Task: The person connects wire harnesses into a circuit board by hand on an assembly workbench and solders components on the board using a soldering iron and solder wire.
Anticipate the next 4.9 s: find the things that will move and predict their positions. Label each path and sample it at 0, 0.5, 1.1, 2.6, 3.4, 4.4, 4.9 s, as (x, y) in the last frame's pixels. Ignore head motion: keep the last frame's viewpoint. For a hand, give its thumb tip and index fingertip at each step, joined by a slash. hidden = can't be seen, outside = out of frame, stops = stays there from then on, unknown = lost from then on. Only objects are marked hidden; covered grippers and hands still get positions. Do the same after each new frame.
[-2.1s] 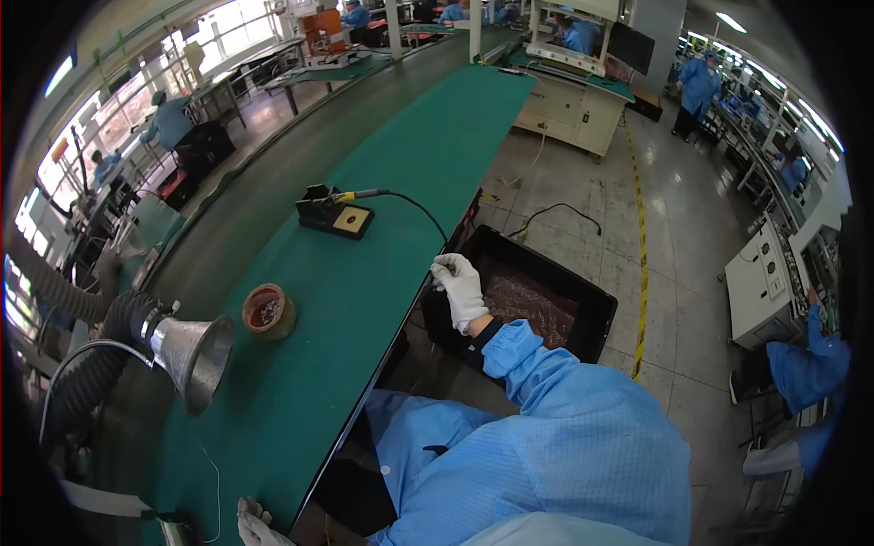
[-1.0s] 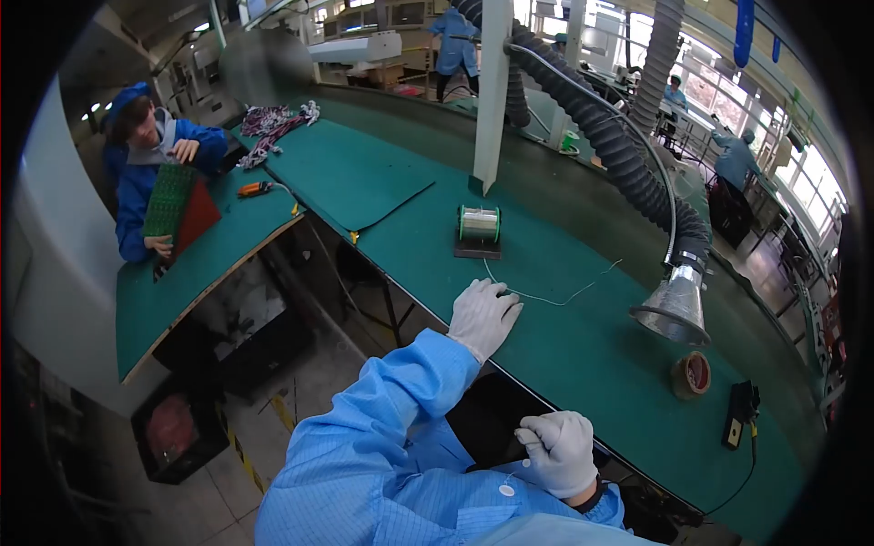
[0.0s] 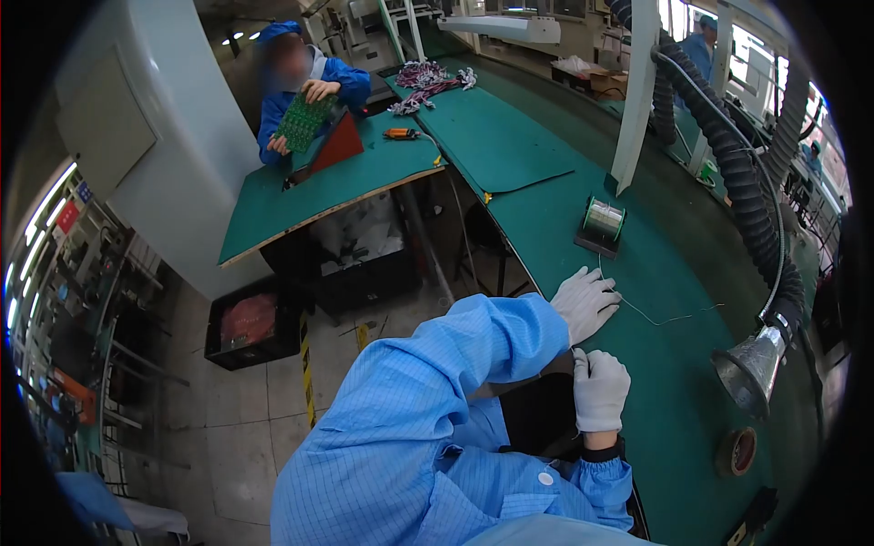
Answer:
left hand: (613, 307)/(614, 298) (613, 306)/(615, 297) (613, 311)/(616, 303) (612, 306)/(614, 300) (598, 272)/(614, 273) (391, 113)/(386, 112) (375, 131)/(375, 130)
right hand: (579, 352)/(589, 369) (580, 354)/(589, 370) (579, 352)/(590, 370) (580, 353)/(590, 370) (545, 314)/(551, 322) (487, 180)/(483, 188) (477, 160)/(472, 166)

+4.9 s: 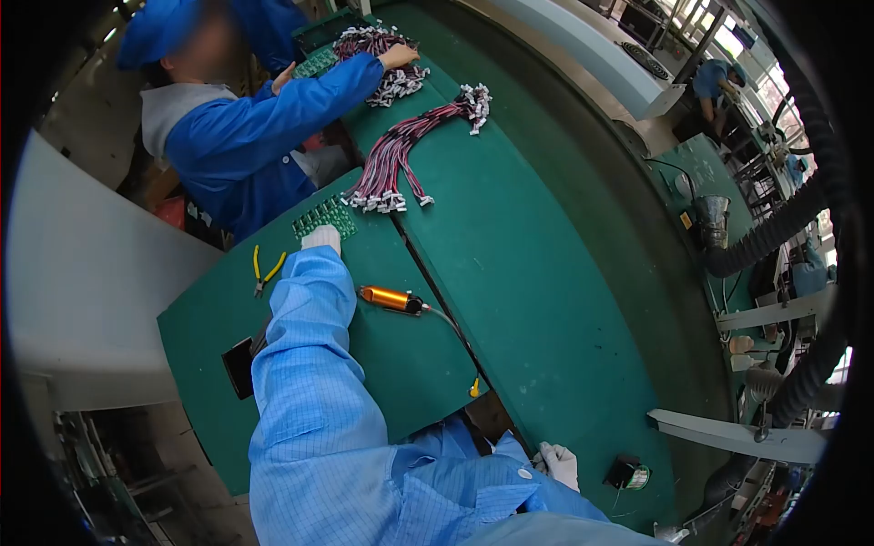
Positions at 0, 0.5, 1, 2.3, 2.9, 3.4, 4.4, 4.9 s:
green circuit board panel: (325, 220) (386, 226) (572, 393) (575, 422) (563, 436) (564, 433) (563, 429) (559, 396)
bunch of red and black wire harnesses: hidden hidden hidden (389, 59) (392, 63) (391, 74) (369, 37) (450, 20)
left hand: (328, 241)/(326, 236) (365, 215)/(362, 218) (545, 447)/(559, 422) (389, 75)/(401, 61) (381, 43)/(382, 43) (379, 69)/(393, 52) (337, 24)/(331, 26) outside/(334, 6)
right hand: (544, 441)/(539, 456) (545, 429)/(539, 444) (612, 406)/(595, 393) (582, 439)/(585, 439) (585, 447)/(588, 445) (584, 446)/(586, 444) (583, 449)/(584, 446) (583, 415)/(584, 411)

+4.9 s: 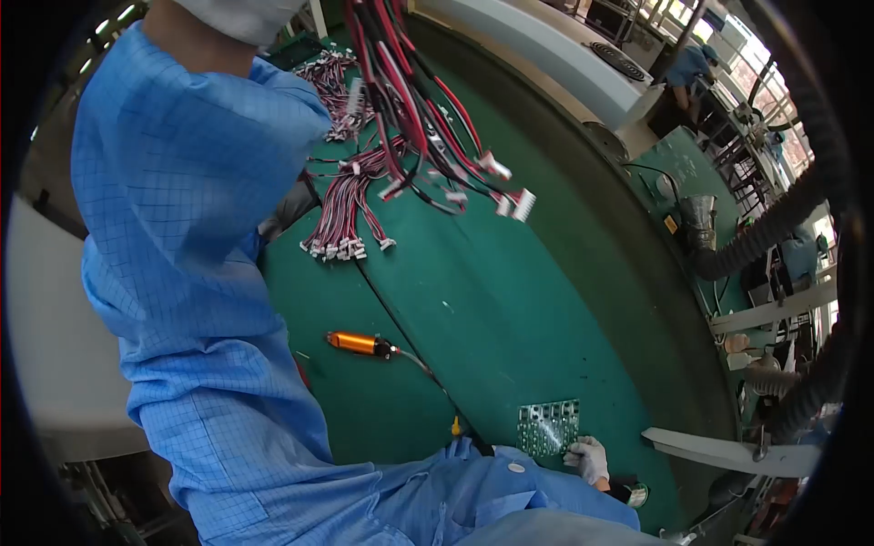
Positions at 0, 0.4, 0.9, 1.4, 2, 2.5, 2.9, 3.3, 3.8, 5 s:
green circuit board panel: (548, 429) (563, 452) (576, 515) (585, 543) outside outside outside outside outside outside
bunch of red and black wire harnesses: (382, 48) (678, 303) outside (663, 485) (684, 523) (654, 503) stops
left hand: (238, 42)/(253, 52) (800, 360)/(699, 275) outside (675, 465)/(673, 475) (696, 514)/(698, 520) (664, 497)/(662, 497) outside/(617, 539) outside outside outside
right hand: (574, 445)/(575, 439) (592, 463)/(591, 454) (594, 527)/(597, 517) outside outside outside outside outside outside outside

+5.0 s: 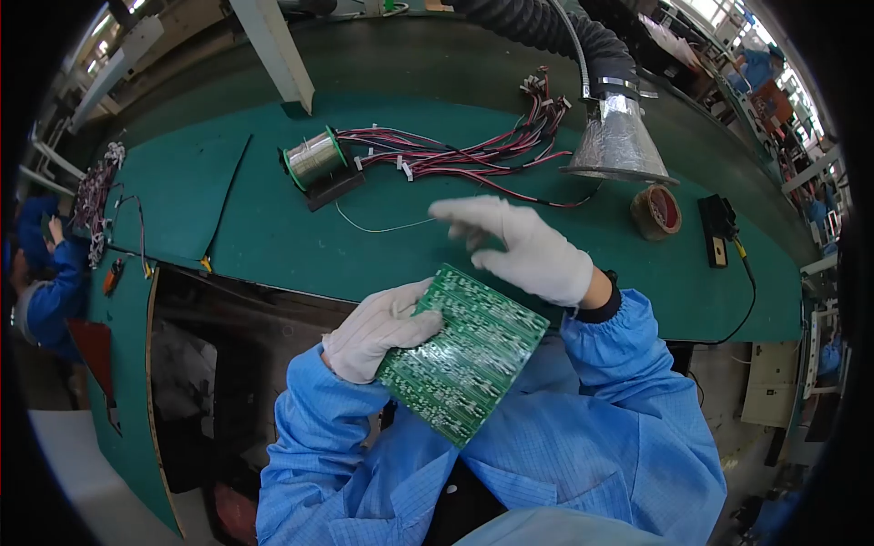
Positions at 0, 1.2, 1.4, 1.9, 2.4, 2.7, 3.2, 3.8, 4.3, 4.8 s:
green circuit board panel: (462, 352) (446, 287) (444, 290) (458, 302) (465, 307) (457, 325) (470, 334) (472, 327) stops
red and black wire harness with white connectors: hidden (624, 248) (619, 259) (629, 258) (633, 271) (634, 270) (620, 259) (615, 255) stops
left hand: (443, 316)/(466, 291) (398, 292)/(415, 328) (404, 300)/(419, 338) (415, 306)/(429, 354) (419, 304)/(439, 326) (430, 330)/(436, 342) (452, 341)/(452, 333) (454, 328)/(457, 332) (447, 342)/(457, 334) (457, 337)/(468, 311)
right hand: (473, 259)/(442, 212) (534, 276)/(536, 236) (511, 263)/(517, 253) (550, 271)/(537, 259) (543, 281)/(539, 262) (543, 282)/(540, 265) (523, 297)/(519, 279) stops

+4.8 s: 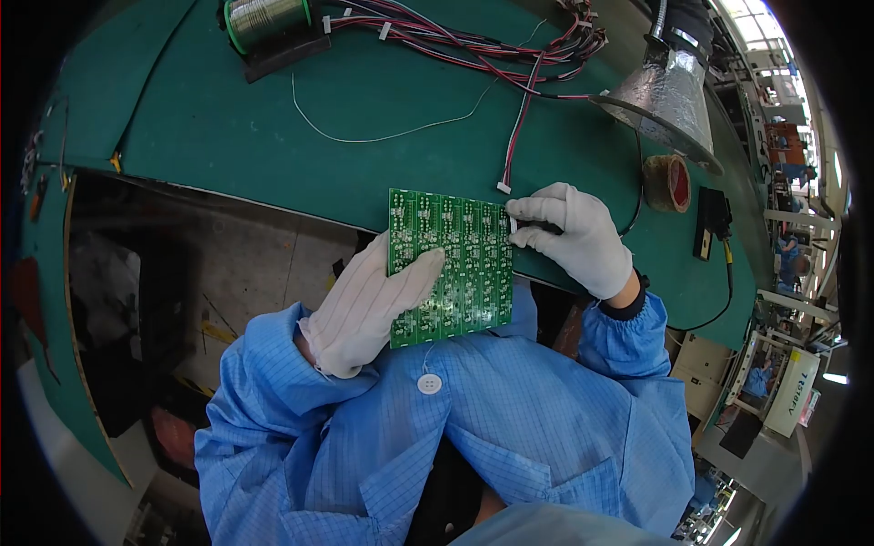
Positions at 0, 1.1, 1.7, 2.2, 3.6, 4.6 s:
green circuit board panel: (451, 266) (458, 278) (461, 283) (470, 295) (390, 284) (396, 270)
red and black wire harness with white connectors: (632, 222) (634, 219) (637, 219) (641, 219) (557, 234) (643, 210)
left hand: (431, 284)/(450, 248) (445, 288)/(462, 256) (448, 300)/(464, 268) (455, 317)/(468, 285) (368, 303)/(378, 267) (375, 290)/(376, 265)
right hand: (517, 241)/(511, 209) (527, 245)/(529, 209) (527, 248)/(533, 210) (533, 255)/(537, 219) (532, 192)/(514, 180) (485, 239)/(474, 204)

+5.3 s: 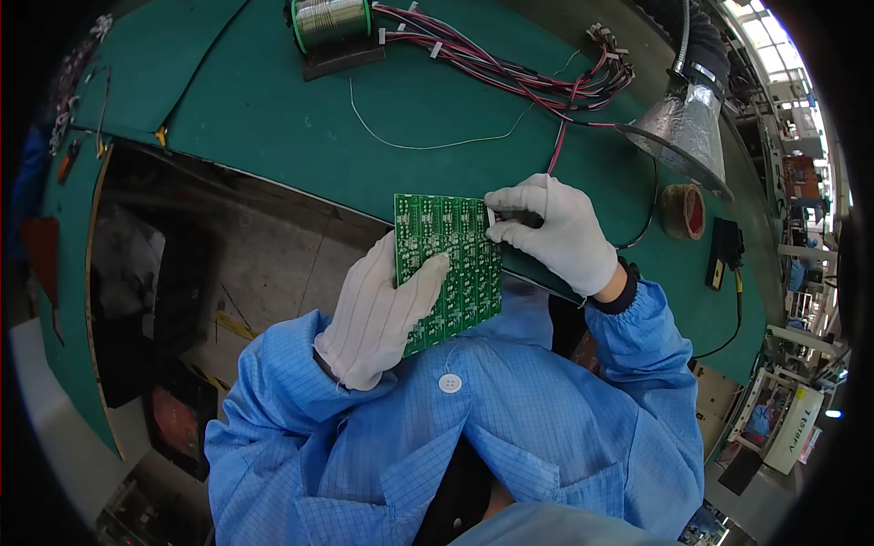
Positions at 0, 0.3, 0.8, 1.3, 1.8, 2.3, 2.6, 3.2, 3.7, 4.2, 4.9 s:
green circuit board panel: (448, 270) (449, 270) (454, 272) (449, 267) (449, 266) (453, 270) (453, 269) (469, 263) (479, 273) (464, 247) (450, 234)
red and black wire harness with white connectors: (642, 233) (639, 233) (639, 232) (636, 228) (636, 227) (634, 227) (632, 227) (647, 215) (664, 223) (543, 203) (604, 203)
red and black wire harness with white connectors: (559, 143) (558, 143) (557, 144) (558, 143) (557, 143) (556, 144) (556, 145) (562, 138) (570, 140) (530, 198) (574, 140)
red and black wire harness with white connectors: hidden hidden hidden hidden hidden hidden hidden hidden hidden (472, 54) (612, 229)
left hand: (430, 291)/(449, 259) (433, 291)/(449, 259) (446, 295)/(454, 265) (439, 280)/(453, 262) (440, 292)/(450, 257) (450, 271)/(448, 245) (452, 279)/(452, 247) (467, 298)/(456, 243) (467, 302)/(473, 248) (445, 250)/(451, 237) (424, 255)/(429, 231)
right hand: (496, 237)/(490, 203) (496, 236)/(491, 203) (496, 232)/(494, 200) (495, 237)/(493, 203) (494, 236)/(490, 204) (496, 235)/(492, 205) (494, 235)/(490, 202) (509, 227)/(496, 179) (514, 255)/(516, 226) (466, 46)/(473, 50) (631, 236)/(624, 214)

